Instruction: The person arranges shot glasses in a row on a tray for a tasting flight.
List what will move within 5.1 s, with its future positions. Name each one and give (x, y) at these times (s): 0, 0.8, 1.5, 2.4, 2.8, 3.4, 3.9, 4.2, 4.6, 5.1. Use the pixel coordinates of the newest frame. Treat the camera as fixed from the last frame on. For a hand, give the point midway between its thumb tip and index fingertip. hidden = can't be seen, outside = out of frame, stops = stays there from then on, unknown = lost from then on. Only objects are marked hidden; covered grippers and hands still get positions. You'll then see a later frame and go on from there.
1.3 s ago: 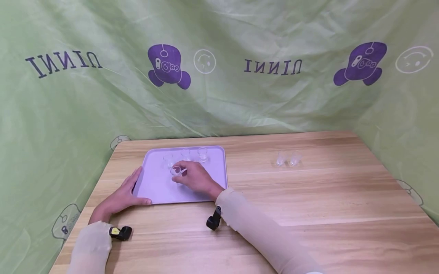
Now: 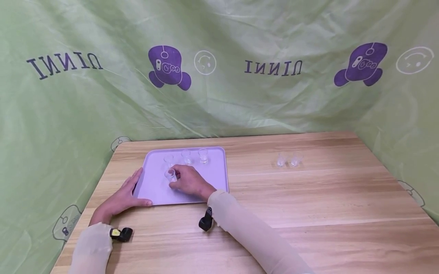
clear shot glass: (295, 161) (295, 161) (295, 161) (295, 161) (295, 161) (295, 159) (296, 159) (296, 159) (300, 157) (296, 150)
right hand: (169, 182) (189, 180) (241, 167) (297, 149) (297, 153) (295, 155) (297, 157) (297, 157) (301, 153) (296, 147)

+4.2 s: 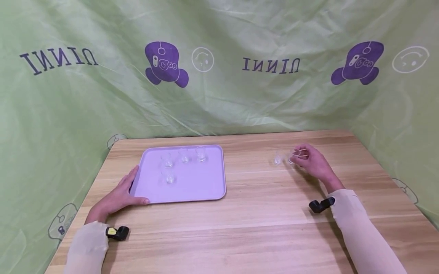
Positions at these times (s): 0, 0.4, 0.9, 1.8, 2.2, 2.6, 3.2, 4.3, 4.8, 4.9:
clear shot glass: (293, 157) (298, 155) (294, 148) (248, 154) (227, 161) (211, 165) (192, 169) (184, 171) stops
right hand: (294, 155) (298, 152) (294, 145) (245, 155) (224, 162) (208, 168) (190, 170) (181, 173) (183, 172) (185, 172)

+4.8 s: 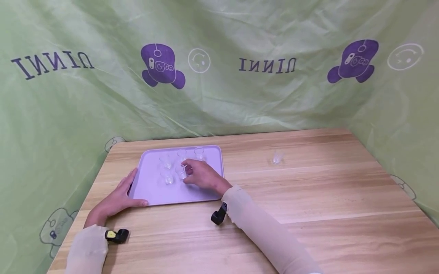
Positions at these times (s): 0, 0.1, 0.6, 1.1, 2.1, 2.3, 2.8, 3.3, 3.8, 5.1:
clear shot glass: (277, 156) (277, 156) (277, 156) (277, 156) (277, 156) (277, 156) (277, 156) (277, 157) (276, 155) (236, 158)
right hand: (181, 174) (183, 174) (202, 170) (249, 154) (281, 149) (280, 150) (278, 153) (277, 154) (275, 153) (233, 156)

